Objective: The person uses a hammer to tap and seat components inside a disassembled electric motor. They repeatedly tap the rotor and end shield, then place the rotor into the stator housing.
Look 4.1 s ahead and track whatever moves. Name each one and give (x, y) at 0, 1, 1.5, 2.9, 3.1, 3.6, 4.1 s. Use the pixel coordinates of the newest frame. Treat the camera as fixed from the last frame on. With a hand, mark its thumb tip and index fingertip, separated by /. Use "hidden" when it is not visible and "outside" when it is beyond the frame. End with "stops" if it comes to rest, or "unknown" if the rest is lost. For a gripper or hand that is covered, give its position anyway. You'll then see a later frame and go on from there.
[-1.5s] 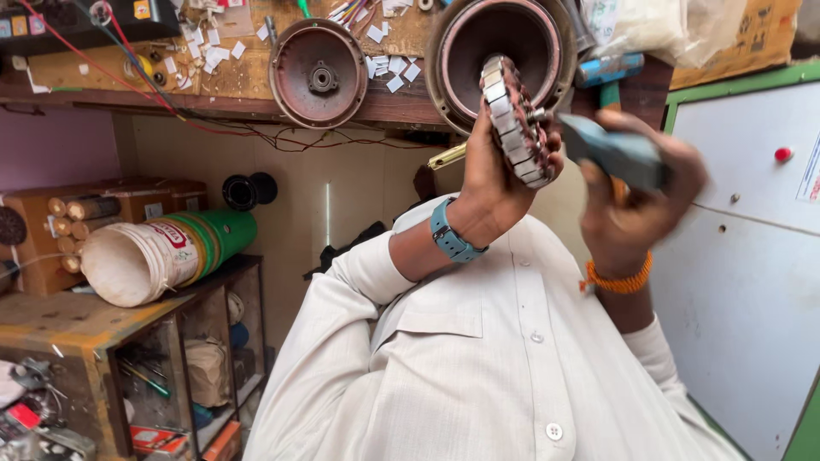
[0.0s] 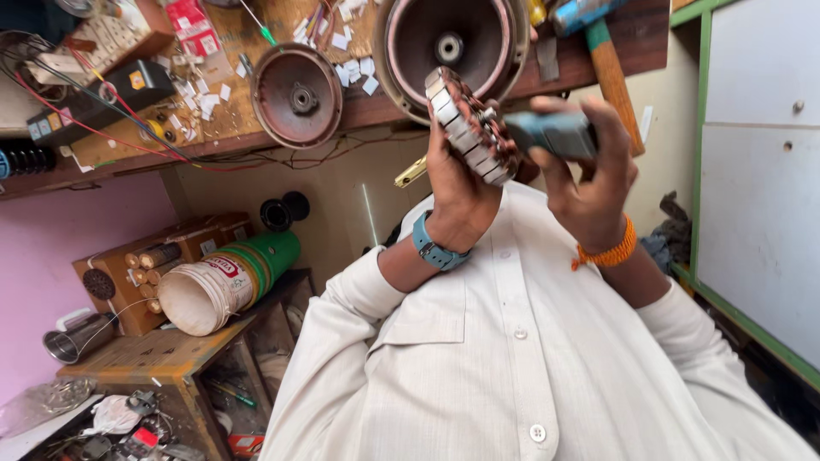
copper-wound motor core with shaft: (470, 125) (427, 56) (456, 42) (462, 38) (462, 36) (473, 24) (473, 24)
gray-blue metal block: (553, 133) outside outside stops
blue-headed hammer with wooden handle: (603, 55) (603, 55) (603, 55) (595, 38) (594, 41) (610, 48) outside
left hand: (435, 114)/(477, 100) (416, 37)/outside (461, 8)/outside (461, 41)/(448, 13) (464, 43)/(450, 7) (447, 35)/outside (447, 9)/outside

